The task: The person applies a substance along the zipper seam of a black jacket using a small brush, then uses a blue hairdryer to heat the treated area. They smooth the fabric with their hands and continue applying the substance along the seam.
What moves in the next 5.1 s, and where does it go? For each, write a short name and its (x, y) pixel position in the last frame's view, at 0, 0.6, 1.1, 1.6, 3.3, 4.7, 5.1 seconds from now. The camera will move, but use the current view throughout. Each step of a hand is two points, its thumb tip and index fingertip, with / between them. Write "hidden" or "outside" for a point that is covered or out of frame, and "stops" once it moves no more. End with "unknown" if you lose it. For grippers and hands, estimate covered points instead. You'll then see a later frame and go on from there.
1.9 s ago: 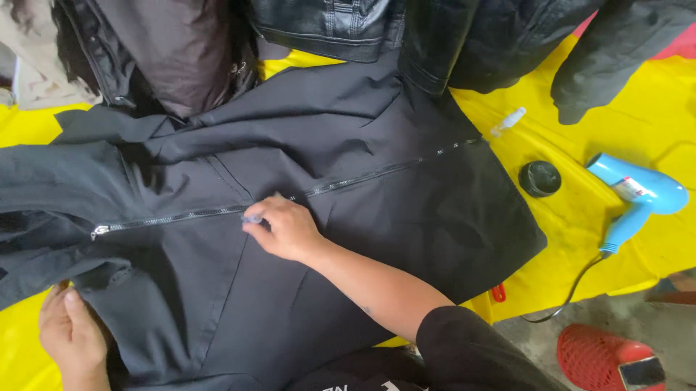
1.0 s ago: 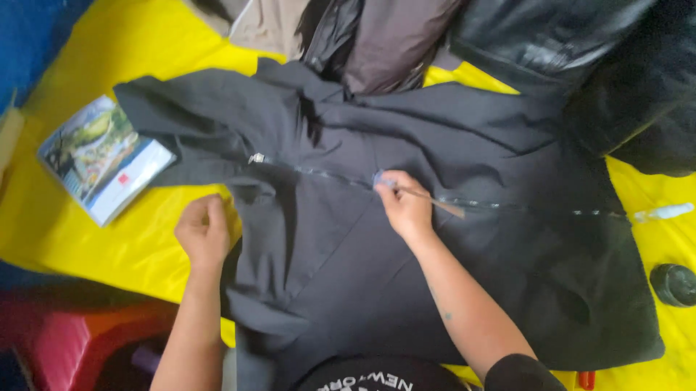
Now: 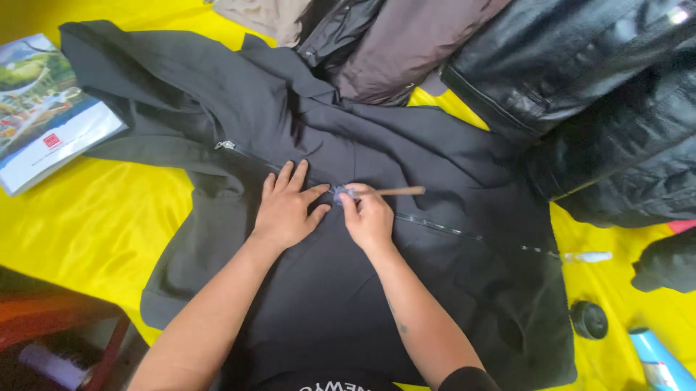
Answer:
small wooden-handled brush with cloth tip: (377, 192) (385, 200) (401, 202) (395, 191) (366, 198) stops
blue hairdryer: (666, 367) (666, 367) (666, 367) (666, 367) (543, 232) (290, 242) (318, 216)
left hand: (327, 206)/(325, 189) (317, 215)/(320, 190) (317, 218)/(318, 192) (317, 217)/(318, 190) (204, 199)/(190, 173) (202, 234)/(198, 218) (211, 267)/(204, 234)
right hand: (340, 195)/(346, 188) (347, 199)/(350, 196) (359, 216)/(365, 219) (359, 226)/(379, 206) (459, 298)/(453, 273) (312, 292)/(322, 250) (331, 269)/(337, 235)

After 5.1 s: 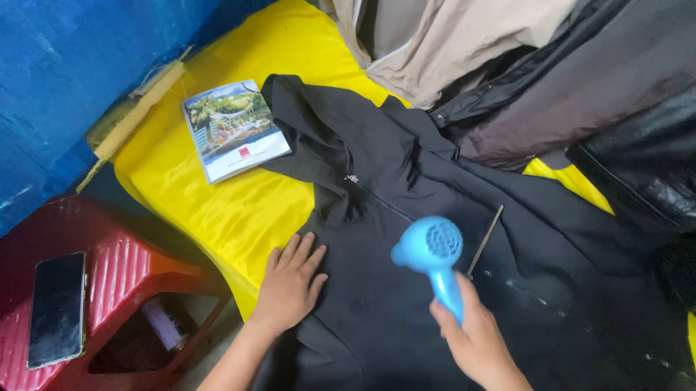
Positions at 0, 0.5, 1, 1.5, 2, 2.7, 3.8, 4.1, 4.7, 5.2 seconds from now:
blue hairdryer: (434, 255) (376, 261) (360, 239) (353, 239) (363, 224) (475, 263) (358, 301) (594, 305) outside hidden
left hand: (327, 276)/(326, 247) (302, 260)/(294, 238) (295, 235)/(297, 232) (290, 226)/(297, 232) (262, 220)/(276, 221) (376, 289)/(365, 252) (271, 312)/(253, 282) (379, 314)/(378, 273) (368, 299)/(363, 249) (327, 259)/(306, 225)
right hand: (434, 308)/(441, 279) (389, 311)/(392, 277) (370, 284)/(376, 255) (359, 287)/(366, 255) (355, 270)/(372, 241) (463, 317)/(476, 286) (369, 357)/(371, 318) (562, 362)/(572, 333) outside unknown

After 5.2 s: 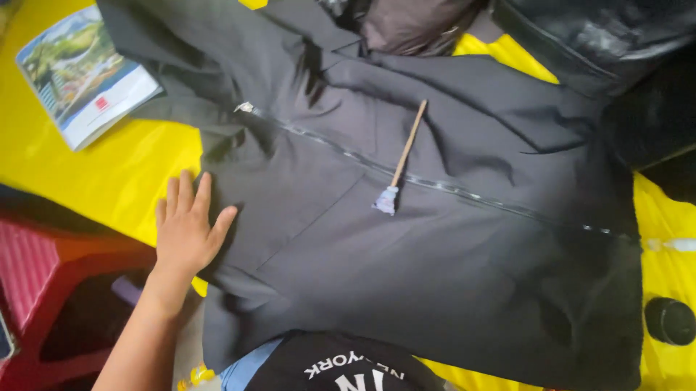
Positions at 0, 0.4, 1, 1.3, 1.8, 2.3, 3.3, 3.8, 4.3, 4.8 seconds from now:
left hand: (235, 207)/(207, 175) (195, 208)/(163, 186) (310, 233)/(287, 187) (276, 220)/(248, 183) (272, 201)/(257, 156) (255, 211)/(230, 164) (181, 199)/(176, 172) (172, 200)/(175, 178) (174, 200)/(178, 184) (171, 200)/(177, 186)

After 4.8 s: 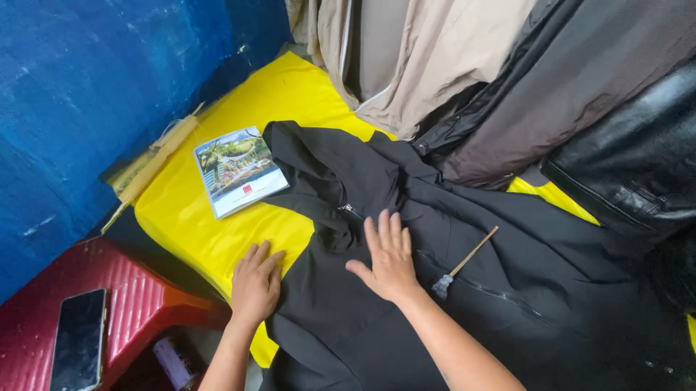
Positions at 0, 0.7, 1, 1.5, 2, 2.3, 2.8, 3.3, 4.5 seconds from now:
left hand: (282, 264)/(285, 254) (283, 264)/(285, 253) (347, 278)/(350, 253) (355, 278)/(341, 244) (345, 285)/(318, 249) (356, 303)/(351, 263) (344, 286)/(321, 250) (383, 298)/(377, 265) (327, 293)/(314, 263)
right hand: (348, 259)/(368, 219) (332, 275)/(349, 235) (364, 266)/(373, 238) (375, 265)/(380, 241) (368, 270)/(380, 240) (366, 272)/(380, 241) (379, 272)/(385, 245) (382, 272)/(385, 245) (369, 281)/(382, 245)

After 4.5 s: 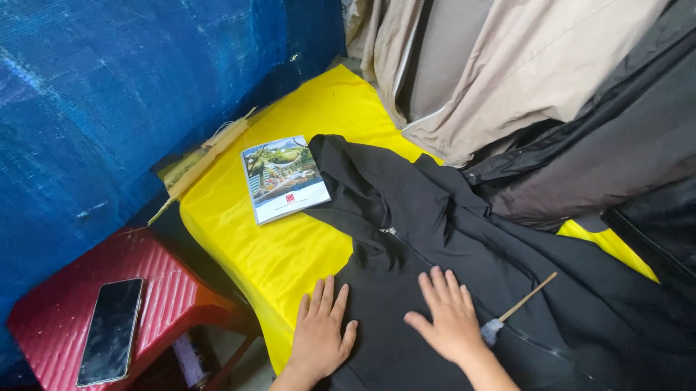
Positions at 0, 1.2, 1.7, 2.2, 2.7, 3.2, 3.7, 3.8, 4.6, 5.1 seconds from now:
left hand: (362, 319)/(350, 285) (379, 294)/(362, 256) (364, 285)/(345, 251) (357, 283)/(344, 254) (351, 283)/(350, 272) (347, 283)/(350, 273) (423, 326)/(426, 291) (434, 333)/(429, 296) (450, 350)/(438, 300) (368, 308)/(352, 272)
right hand: (406, 312)/(421, 274) (415, 308)/(426, 275) (338, 362)/(332, 338) (350, 350)/(373, 293) (378, 301)/(408, 256) (392, 321)/(404, 276) (436, 302)/(441, 269) stops

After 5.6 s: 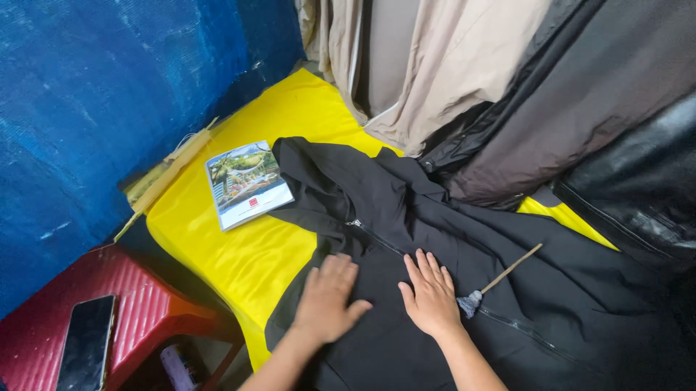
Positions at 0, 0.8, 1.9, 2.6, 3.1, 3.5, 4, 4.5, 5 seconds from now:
left hand: (370, 302)/(356, 263) (346, 290)/(332, 257) (411, 299)/(405, 257) (419, 315)/(425, 286) (406, 296)/(397, 257) (378, 300)/(365, 260) (414, 325)/(412, 295) (312, 301)/(297, 271) (306, 300)/(295, 272)
right hand: (402, 284)/(406, 256) (374, 293)/(394, 258) (410, 312)/(432, 284) (418, 309)/(428, 286) (410, 312)/(429, 286) (406, 312)/(429, 287) (411, 313)/(429, 287) (396, 313)/(418, 285) (349, 307)/(354, 264)

